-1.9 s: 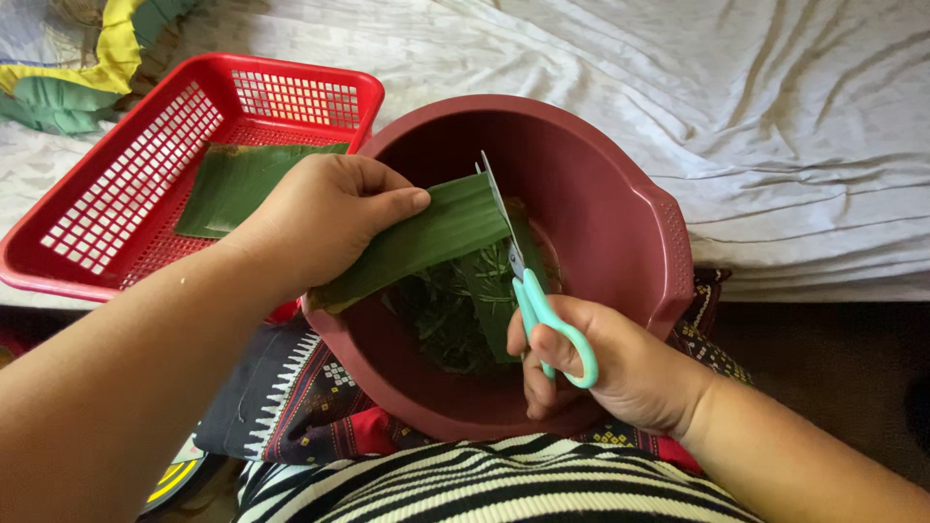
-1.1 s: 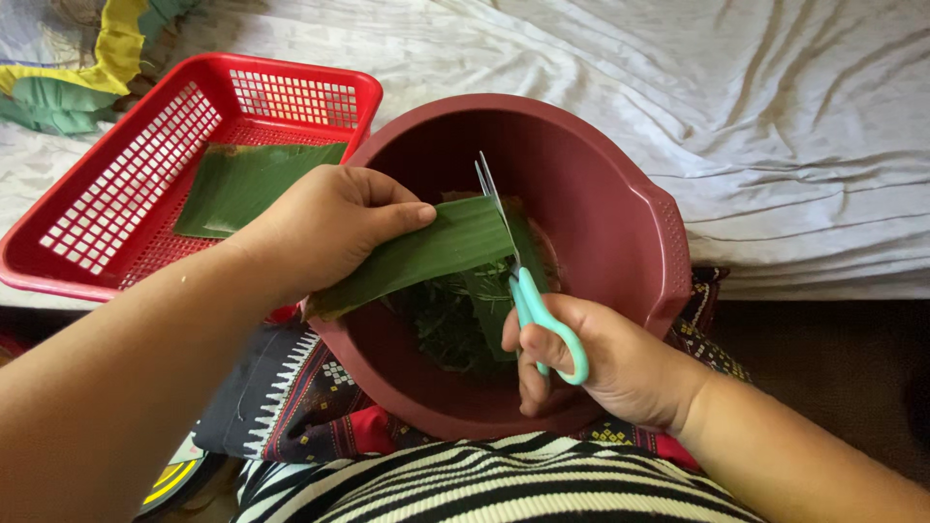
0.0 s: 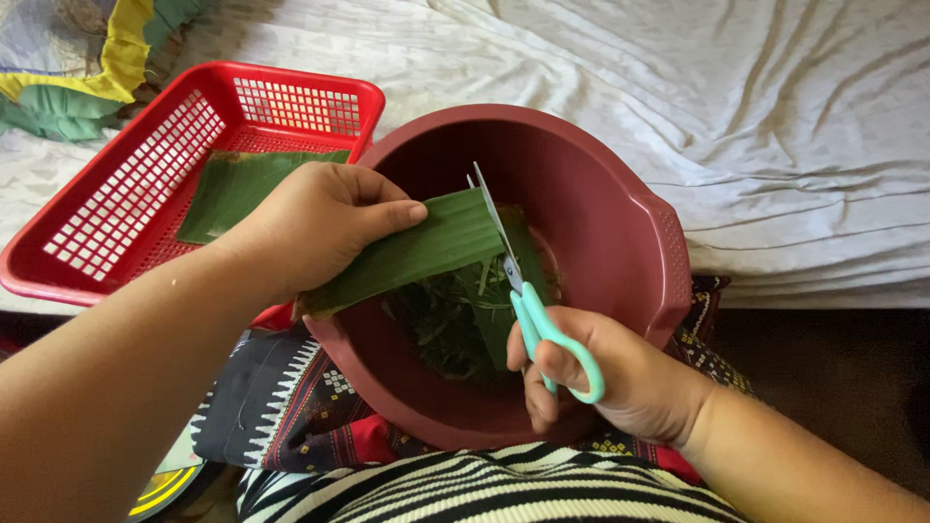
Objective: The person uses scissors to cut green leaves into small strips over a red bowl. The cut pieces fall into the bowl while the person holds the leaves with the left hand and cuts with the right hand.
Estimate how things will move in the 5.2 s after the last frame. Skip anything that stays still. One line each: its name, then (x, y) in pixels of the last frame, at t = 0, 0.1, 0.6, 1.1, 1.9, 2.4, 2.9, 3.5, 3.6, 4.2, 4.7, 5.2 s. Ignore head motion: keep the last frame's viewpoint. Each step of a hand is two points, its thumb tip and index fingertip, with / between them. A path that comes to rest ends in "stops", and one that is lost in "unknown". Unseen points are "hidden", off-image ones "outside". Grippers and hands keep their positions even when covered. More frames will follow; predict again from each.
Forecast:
long green banana leaf piece: (407, 253) (407, 253) (413, 263) (412, 242) (417, 254) (423, 265) (422, 273) (413, 235) (410, 234) (412, 242) (421, 261) (427, 281)
left hand: (426, 210)/(414, 229) (424, 210)/(413, 229) (438, 222)/(424, 238) (421, 202)/(412, 213) (434, 210)/(424, 222) (432, 228)/(426, 245) (447, 228)/(431, 247) (420, 192)/(406, 204) (417, 192)/(405, 201) (428, 198)/(417, 208) (449, 216)/(433, 229) (453, 238)/(437, 255)
right hand: (544, 348)/(516, 367) (538, 351)/(516, 366) (545, 339)/(513, 361) (560, 324)/(506, 354) (558, 333)/(510, 358) (534, 341)/(514, 363) (547, 333)/(511, 360) (561, 327)/(505, 355) (562, 329)/(506, 357) (533, 343)/(513, 362) (546, 336)/(508, 353) (544, 334)/(509, 353)

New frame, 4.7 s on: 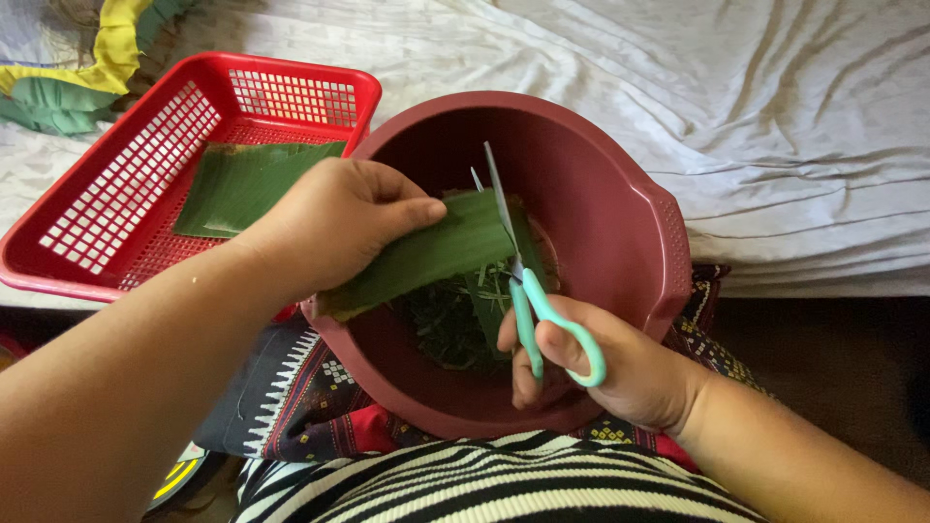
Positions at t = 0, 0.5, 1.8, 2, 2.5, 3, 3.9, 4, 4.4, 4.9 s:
long green banana leaf piece: (418, 254) (425, 274) (416, 250) (420, 254) (424, 260) (412, 228) (425, 255) (428, 257) (429, 266) (426, 267)
left hand: (447, 208)/(431, 222) (451, 231)/(435, 248) (440, 205)/(425, 221) (443, 208)/(433, 222) (452, 216)/(437, 231) (427, 180)/(418, 190) (437, 213)/(427, 223) (452, 211)/(439, 221) (458, 220)/(446, 231) (457, 225)/(445, 233)
right hand: (546, 328)/(507, 346) (544, 327)/(508, 346) (543, 335)/(506, 355) (522, 339)/(506, 357) (526, 335)/(508, 352) (550, 323)/(503, 346) (557, 332)/(511, 354) (552, 331)/(508, 353) (542, 332)/(509, 354) (524, 331)/(511, 351)

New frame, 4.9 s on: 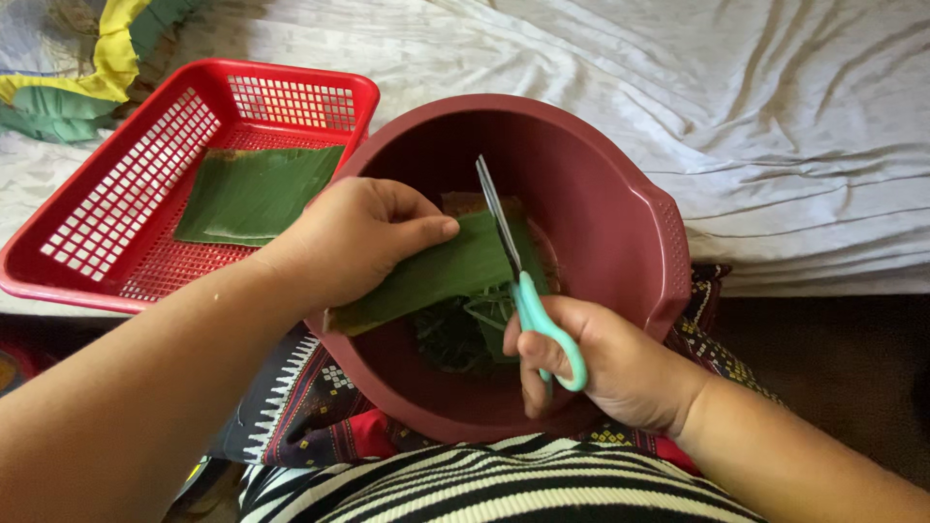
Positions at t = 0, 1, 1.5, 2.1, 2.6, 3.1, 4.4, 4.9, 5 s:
scissors with mint green handles: (520, 275) (514, 275) (517, 273) (517, 274) (525, 272) (519, 271) (507, 241) stops
long green banana leaf piece: (424, 272) (418, 250) (428, 261) (427, 271) (430, 257) (413, 217) (409, 208) (413, 223) (420, 234)
left hand: (454, 230)/(443, 237) (441, 205)/(431, 214) (458, 215)/(445, 223) (459, 224)/(444, 238) (430, 216)/(447, 222) (415, 174)/(406, 185) (423, 164)/(419, 173) (428, 178)/(429, 198) (440, 184)/(432, 206)
right hand: (523, 334)/(511, 354) (542, 337)/(508, 356) (526, 333)/(513, 352) (527, 334)/(509, 352) (536, 316)/(506, 345) (550, 324)/(495, 337) (517, 302)/(511, 325) (516, 301)/(508, 325) (520, 291)/(504, 321)

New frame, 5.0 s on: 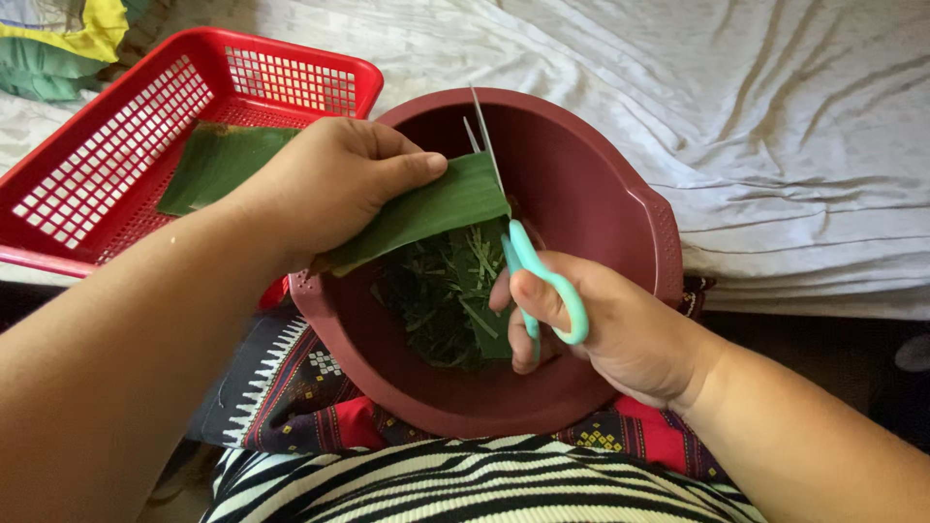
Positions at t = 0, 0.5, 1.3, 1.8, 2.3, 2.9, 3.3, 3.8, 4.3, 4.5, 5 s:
scissors with mint green handles: (511, 222) (512, 238) (506, 241) (504, 239) (507, 238) (507, 244) (498, 251) (503, 246) (508, 242) stops
long green banana leaf piece: (416, 214) (412, 220) (400, 198) (404, 205) (418, 235) (403, 222) (400, 218) (411, 224) (421, 234) (413, 238) (411, 234)
left hand: (440, 162)/(430, 186) (440, 169)/(433, 190) (420, 146)/(410, 161) (428, 150)/(423, 172) (448, 180)/(436, 208) (425, 170)/(414, 192) (424, 165)/(413, 181) (437, 169)/(419, 187) (445, 181)/(434, 204) (446, 178)/(433, 203) (439, 175)/(430, 202)
right hand: (520, 276)/(498, 310) (518, 293)/(512, 328) (517, 299)/(508, 334) (509, 300)/(503, 331) (512, 295)/(498, 326) (531, 284)/(499, 334) (526, 295)/(496, 342) (520, 304)/(504, 339) (522, 299)/(506, 336) (513, 307)/(511, 341) (524, 298)/(509, 337)

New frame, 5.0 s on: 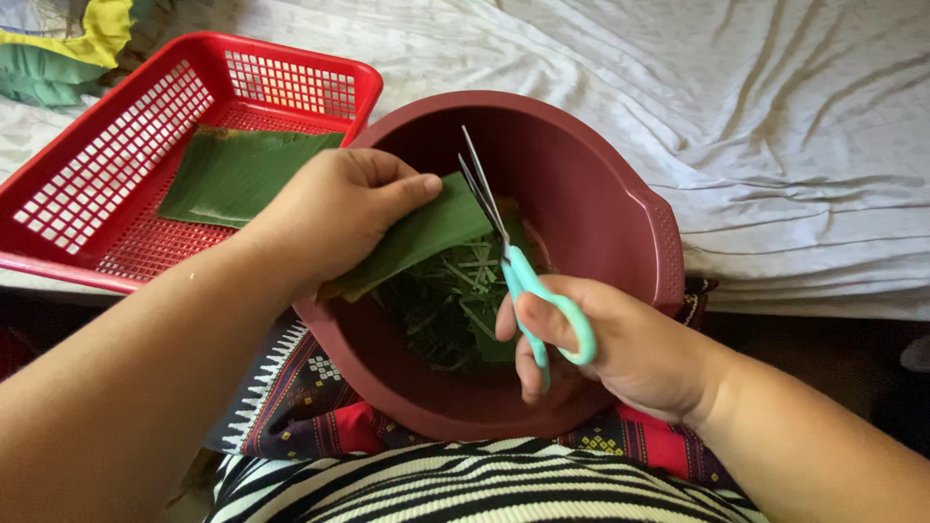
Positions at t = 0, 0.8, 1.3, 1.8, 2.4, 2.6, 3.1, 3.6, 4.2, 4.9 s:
long green banana leaf piece: (408, 238) (398, 219) (403, 223) (410, 238) (393, 214) (390, 216) (404, 223) (405, 221) (407, 227) (436, 221)
left hand: (437, 178)/(428, 205) (424, 162)/(413, 182) (433, 164)/(424, 180) (448, 176)/(440, 198) (412, 157)/(416, 172) (410, 166)/(412, 182) (422, 179)/(419, 190) (423, 169)/(421, 182) (426, 171)/(428, 183) (419, 205)/(419, 218)
right hand: (523, 303)/(508, 341) (516, 319)/(510, 356) (503, 317)/(508, 352) (509, 306)/(502, 340) (530, 316)/(503, 352) (529, 313)/(500, 352) (526, 311)/(502, 351) (521, 315)/(507, 353) (512, 317)/(511, 355) (530, 296)/(529, 331)

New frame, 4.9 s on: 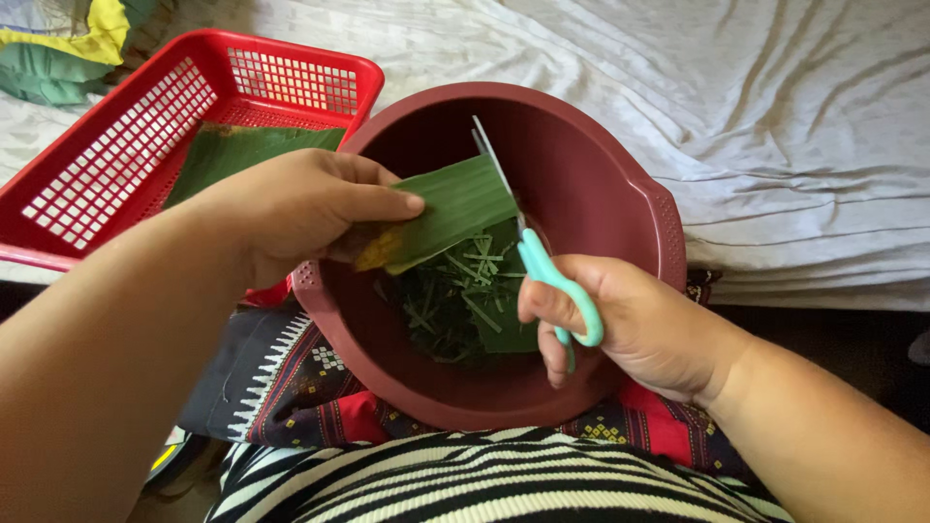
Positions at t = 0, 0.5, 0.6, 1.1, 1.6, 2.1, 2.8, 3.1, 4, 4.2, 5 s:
scissors with mint green handles: (526, 234) (531, 226) (530, 228) (513, 250) (507, 241) (510, 237) (514, 230) (512, 235) (507, 242) (506, 246) (515, 236)
long green banana leaf piece: (437, 215) (442, 203) (442, 202) (403, 186) (412, 188) (414, 181) (431, 204) (430, 207) (417, 188) (415, 186) (436, 208)
left hand: (421, 199)/(421, 212) (412, 198)/(416, 203) (412, 195)/(416, 201) (375, 182)/(374, 189) (389, 182)/(386, 184) (391, 178)/(388, 182) (404, 202)/(405, 209) (408, 205)/(409, 208) (397, 185)/(396, 188) (394, 187)/(392, 190) (413, 207)/(413, 213)
right hand: (532, 288)/(531, 324) (538, 274)/(529, 314) (531, 283)/(528, 317) (538, 291)/(509, 339) (523, 284)/(504, 329) (522, 289)/(512, 329) (521, 276)/(508, 317) (514, 288)/(509, 324) (523, 289)/(502, 333) (519, 300)/(507, 340) (515, 284)/(498, 323)

